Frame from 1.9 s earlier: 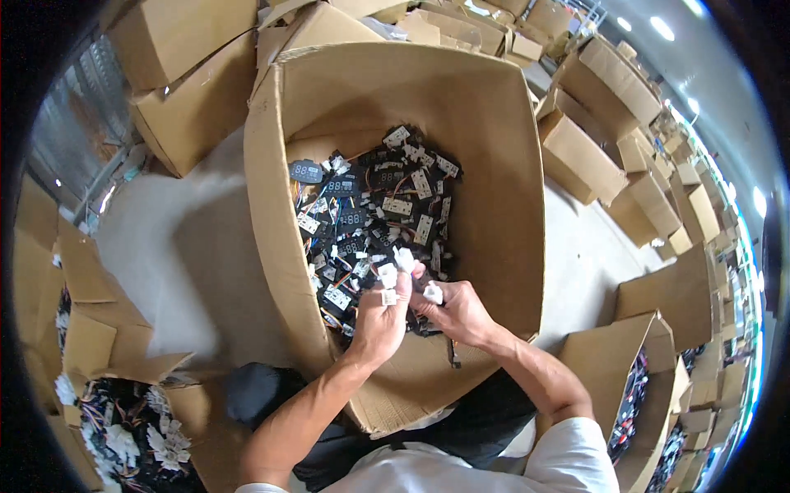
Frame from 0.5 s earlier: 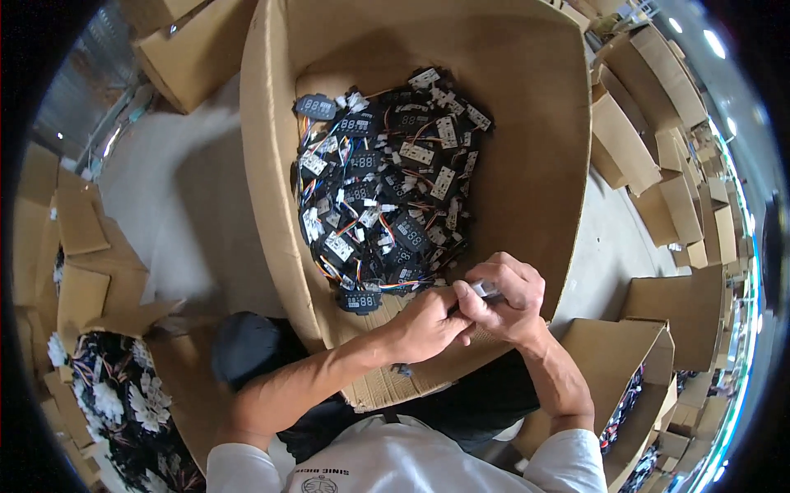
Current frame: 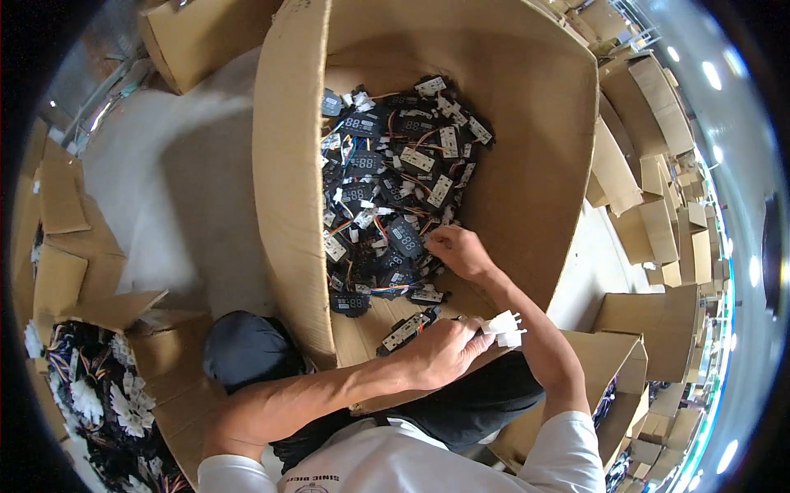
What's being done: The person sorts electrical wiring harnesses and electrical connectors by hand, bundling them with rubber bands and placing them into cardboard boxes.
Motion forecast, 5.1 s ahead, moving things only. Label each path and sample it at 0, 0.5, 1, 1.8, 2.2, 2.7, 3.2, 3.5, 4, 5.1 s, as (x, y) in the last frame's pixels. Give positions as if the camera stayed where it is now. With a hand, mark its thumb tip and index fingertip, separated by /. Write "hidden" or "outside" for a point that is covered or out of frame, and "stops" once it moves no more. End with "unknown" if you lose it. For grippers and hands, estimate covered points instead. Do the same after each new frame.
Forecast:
bundle of wiring harnesses with white connectors: (479, 330) (476, 326) (469, 299) (420, 238) (442, 257) (459, 271) (458, 266) (440, 258) (474, 321) (473, 379)
black wiring harness with white connector: hidden hidden (446, 193) (507, 261) (522, 307) (512, 287) (512, 289) (498, 301) hidden hidden
left hand: (495, 335)/(489, 333) (482, 331)/(479, 327) (479, 307)/(478, 307) (430, 240)/(441, 262) (452, 260)/(453, 283) (463, 276)/(458, 287) (467, 274)/(464, 272) (455, 266)/(460, 267) (492, 343)/(493, 318) (478, 396)/(487, 381)
right hand: (436, 242)/(437, 233) (389, 215)/(389, 209) (441, 198)/(449, 192) (533, 238)/(535, 231) (553, 237)/(535, 255) (489, 287)/(489, 247) (490, 283)/(488, 255) (515, 250)/(500, 245) (559, 249)/(498, 238) (371, 253)/(374, 249)

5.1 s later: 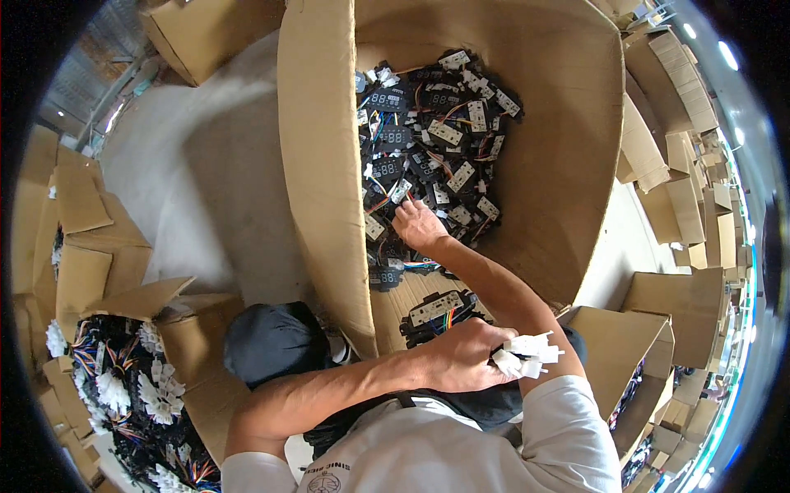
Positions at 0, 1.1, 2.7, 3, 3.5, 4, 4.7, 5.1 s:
bundle of wiring harnesses with white connectors: (509, 354) (451, 242) (418, 220) (422, 222) (423, 209) (422, 212) (413, 200) (420, 201)
left hand: (513, 372)/(522, 356) (476, 236)/(474, 231) (447, 234)/(448, 226) (452, 223)/(446, 223) (446, 214)/(441, 203) (448, 206)/(444, 184) (436, 200)/(429, 190) (441, 197)/(442, 198)
right hand: (401, 229)/(404, 225) (503, 175)/(489, 190) (487, 227)/(483, 220) (462, 257)/(460, 254) (454, 228)/(452, 225) (512, 199)/(515, 196) (470, 224)/(467, 202) (469, 235)/(465, 219)

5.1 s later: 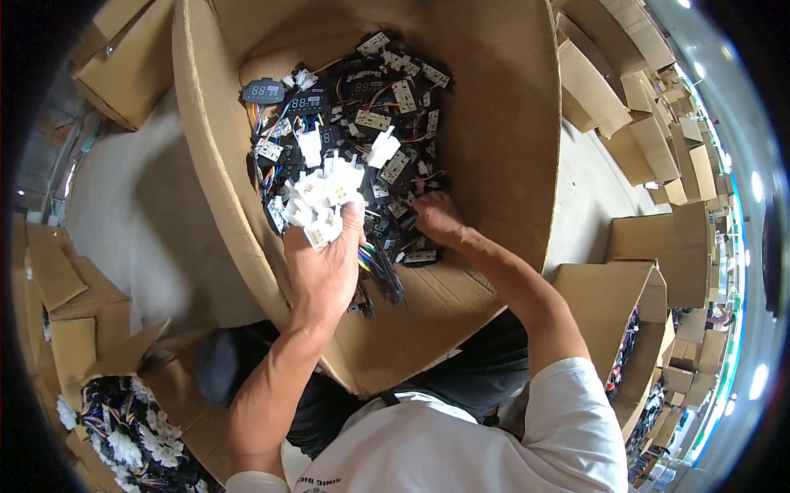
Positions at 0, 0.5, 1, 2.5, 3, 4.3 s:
bundle of wiring harnesses with white connectors: (331, 207) (347, 205) (344, 207) (314, 199) (319, 202) (384, 232)
left hand: (350, 198)/(355, 198) (362, 197)/(363, 198) (372, 201)/(358, 186) (342, 189)/(328, 178) (354, 191)/(343, 183) (422, 240)/(410, 194)
right hand: (420, 219)/(413, 203) (412, 223)/(409, 218) (449, 180)/(459, 181) (389, 210)/(395, 204) (408, 218)/(412, 203) (407, 162)/(411, 155)

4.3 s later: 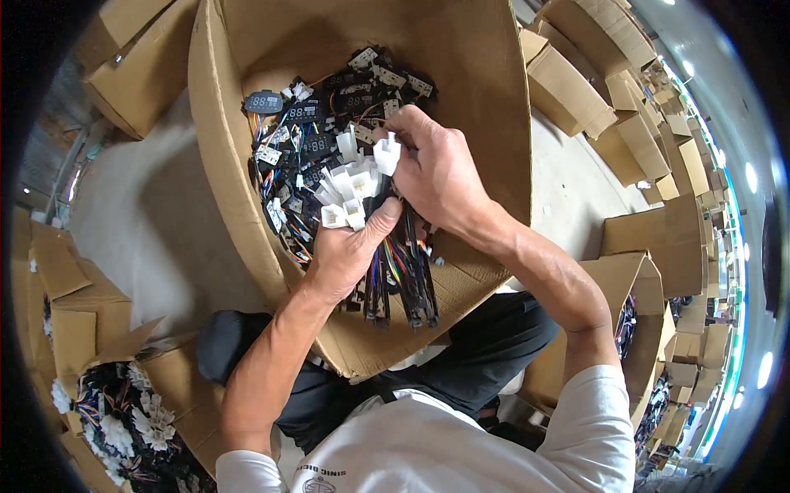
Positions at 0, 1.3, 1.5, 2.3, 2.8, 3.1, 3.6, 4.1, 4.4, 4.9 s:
bundle of wiring harnesses with white connectors: (364, 203) (284, 173) (285, 170) (357, 198) (341, 177) (329, 183) (334, 183) (383, 239) (412, 260) (371, 226)
left hand: (396, 205)/(387, 171) (323, 153)/(314, 147) (324, 148)/(314, 143) (384, 210)/(380, 181) (354, 198)/(348, 166) (349, 204)/(340, 170) (352, 192)/(350, 174) (397, 260)/(403, 228) (422, 276)/(420, 238) (386, 246)/(371, 217)
right hand: (383, 143)/(386, 139) (382, 250)/(380, 250) (319, 296)/(328, 301) (391, 218)/(383, 194) (429, 240)/(424, 235) (442, 245)/(439, 242) (466, 230)/(468, 226) (420, 242)/(407, 216) (417, 166)/(404, 167) (301, 109)/(291, 101)

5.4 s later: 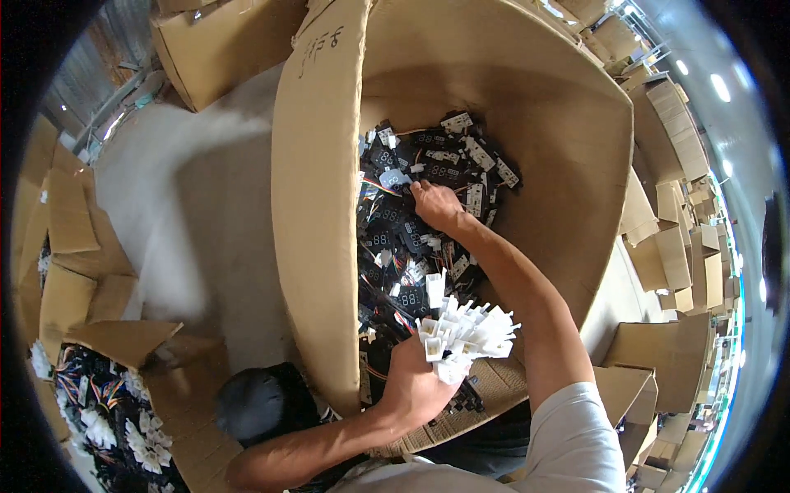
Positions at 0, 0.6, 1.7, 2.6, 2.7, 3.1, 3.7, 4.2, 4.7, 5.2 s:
bundle of wiring harnesses with white connectors: (457, 340) (468, 354) (461, 331) (497, 370) (495, 373) (490, 371) (469, 351) (447, 343) (446, 347) (461, 340)
left hand: (472, 360)/(472, 336) (470, 368)/(468, 344) (484, 342)/(490, 321) (498, 393)/(511, 367) (497, 397)/(506, 373) (485, 392)/(486, 366) (462, 355)/(484, 342) (470, 359)/(476, 340) (460, 349)/(468, 328) (472, 349)/(473, 313)
right hand: (421, 197)/(419, 191) (414, 170)/(413, 163) (500, 360)/(493, 342) (489, 219)/(437, 231) (432, 213)/(428, 201) (423, 207)/(415, 200) (395, 166)/(398, 154) (552, 207)/(558, 208) (500, 360)/(504, 347) (503, 370)/(508, 323)

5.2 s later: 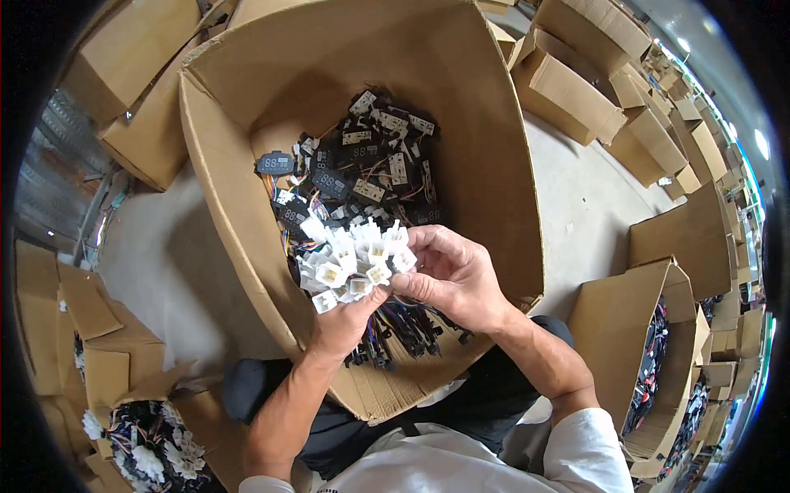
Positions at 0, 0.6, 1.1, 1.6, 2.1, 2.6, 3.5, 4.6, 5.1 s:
bundle of wiring harnesses with white connectors: (360, 271) (405, 307) (388, 288) (378, 263) (342, 252) (409, 273) (420, 271) (381, 273) (356, 280)
left hand: (386, 279)/(378, 248) (422, 317)/(420, 283) (427, 304)/(416, 265) (405, 280)/(395, 239) (375, 255)/(364, 225) (421, 301)/(417, 262) (435, 297)/(412, 246) (399, 289)/(394, 265) (393, 283)/(386, 259)
right hand: (400, 285)/(393, 240) (410, 298)/(397, 228) (386, 313)/(381, 231) (487, 201)/(450, 168) (411, 318)/(409, 262) (396, 320)/(387, 246) (380, 294)/(388, 253) (414, 302)/(431, 207) (446, 288)/(457, 263)

